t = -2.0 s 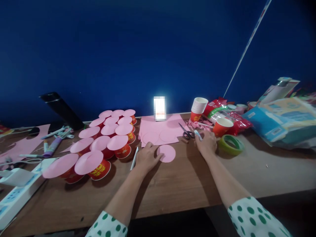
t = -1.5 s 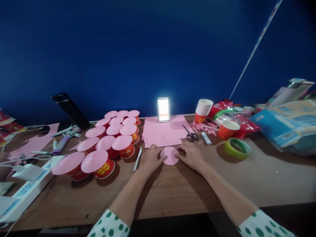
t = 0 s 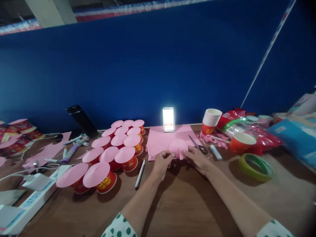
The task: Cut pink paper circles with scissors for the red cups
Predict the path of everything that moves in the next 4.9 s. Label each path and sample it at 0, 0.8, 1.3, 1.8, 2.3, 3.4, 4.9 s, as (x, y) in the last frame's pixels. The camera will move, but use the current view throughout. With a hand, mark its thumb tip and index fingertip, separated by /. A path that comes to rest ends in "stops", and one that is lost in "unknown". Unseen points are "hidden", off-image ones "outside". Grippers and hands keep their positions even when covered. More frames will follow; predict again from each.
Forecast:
left hand: (176, 153)/(173, 156) (178, 154)/(175, 156) (179, 155)/(176, 153) (178, 154)/(174, 152) (177, 154)/(173, 152) (181, 157)/(177, 149) (180, 156)/(174, 149)

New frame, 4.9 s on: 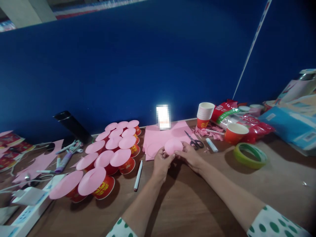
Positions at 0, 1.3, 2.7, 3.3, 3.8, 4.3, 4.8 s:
white and blue glue stick: (211, 145) (211, 145) hidden (214, 148) (182, 177) (180, 171) (209, 156)
left hand: (176, 153)/(170, 146) (173, 151)/(167, 145) (159, 145)/(162, 147) (169, 150)/(166, 146) (171, 168)/(168, 160) (174, 168)/(172, 162) (152, 177)/(153, 171)
right hand: (174, 152)/(175, 143) (175, 151)/(175, 143) (192, 139)/(194, 134) (216, 151)/(215, 148) (187, 182)/(183, 175) (190, 177)/(183, 170) (212, 161)/(209, 155)

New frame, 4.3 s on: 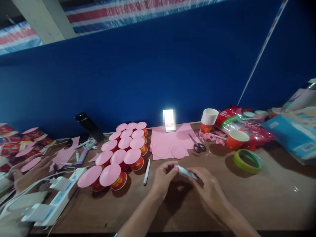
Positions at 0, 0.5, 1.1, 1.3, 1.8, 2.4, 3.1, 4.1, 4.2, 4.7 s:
white and blue glue stick: (185, 172) (210, 160) (215, 154) (218, 153) stops
white marker pen: (147, 172) (147, 172) (153, 172) (171, 176) (184, 181) (185, 183) (188, 188) (185, 187) (185, 189) (204, 166)
left hand: (179, 169)/(177, 163) (159, 175)/(160, 170) (150, 180)/(151, 172) (167, 183)/(168, 176) (182, 187)/(182, 181) (186, 189)/(188, 186) (189, 194)/(191, 192) (184, 189)/(184, 203) (185, 187)/(186, 201) (182, 181)/(182, 176)
right hand: (192, 177)/(187, 171) (213, 164)/(210, 158) (208, 164)/(207, 156) (199, 174)/(195, 167) (203, 158)/(200, 153) (203, 162)/(199, 163) (194, 162)/(193, 159) (192, 172)/(192, 172) (191, 171)/(190, 171) (200, 155)/(199, 150)

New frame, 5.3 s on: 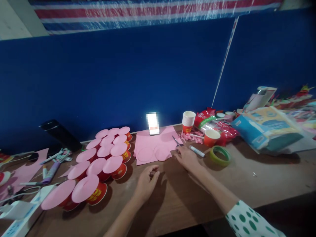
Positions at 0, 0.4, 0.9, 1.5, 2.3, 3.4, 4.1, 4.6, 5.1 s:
left hand: (159, 172)/(159, 167) (156, 161)/(156, 156) (159, 157)/(159, 151) (163, 157)/(159, 150) (167, 158)/(163, 152) (159, 153)/(159, 150) (156, 154)/(156, 151) (159, 158)/(158, 153) (161, 160)/(159, 154)
right hand: (177, 153)/(177, 150) (173, 153)/(172, 148) (171, 157)/(168, 150) (170, 158)/(169, 151) (170, 160)/(169, 151) (171, 154)/(170, 150) (160, 154)/(162, 150) stops

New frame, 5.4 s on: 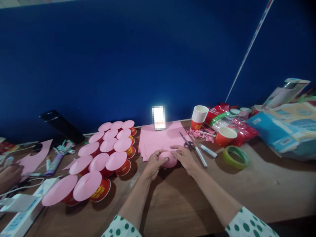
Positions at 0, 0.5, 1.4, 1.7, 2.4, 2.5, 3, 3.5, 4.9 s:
pink paper circle: (168, 159) (166, 158) (164, 158) (161, 156) (161, 155) (160, 154) (161, 158) stops
black-handled scissors: (187, 142) (187, 143) (178, 145) (177, 152) (176, 157) stops
left hand: (169, 158)/(166, 151) (165, 155)/(164, 149) (164, 156)/(164, 149) (161, 154)/(160, 147) (160, 151)/(159, 146) (159, 151)/(159, 146) (161, 155)/(161, 150) stops
right hand: (173, 150)/(171, 147) (188, 146)/(190, 145) (179, 148)/(179, 141) (176, 159)/(175, 152) (175, 162)/(171, 157) (176, 161)/(171, 157) (176, 163)/(172, 161) stops

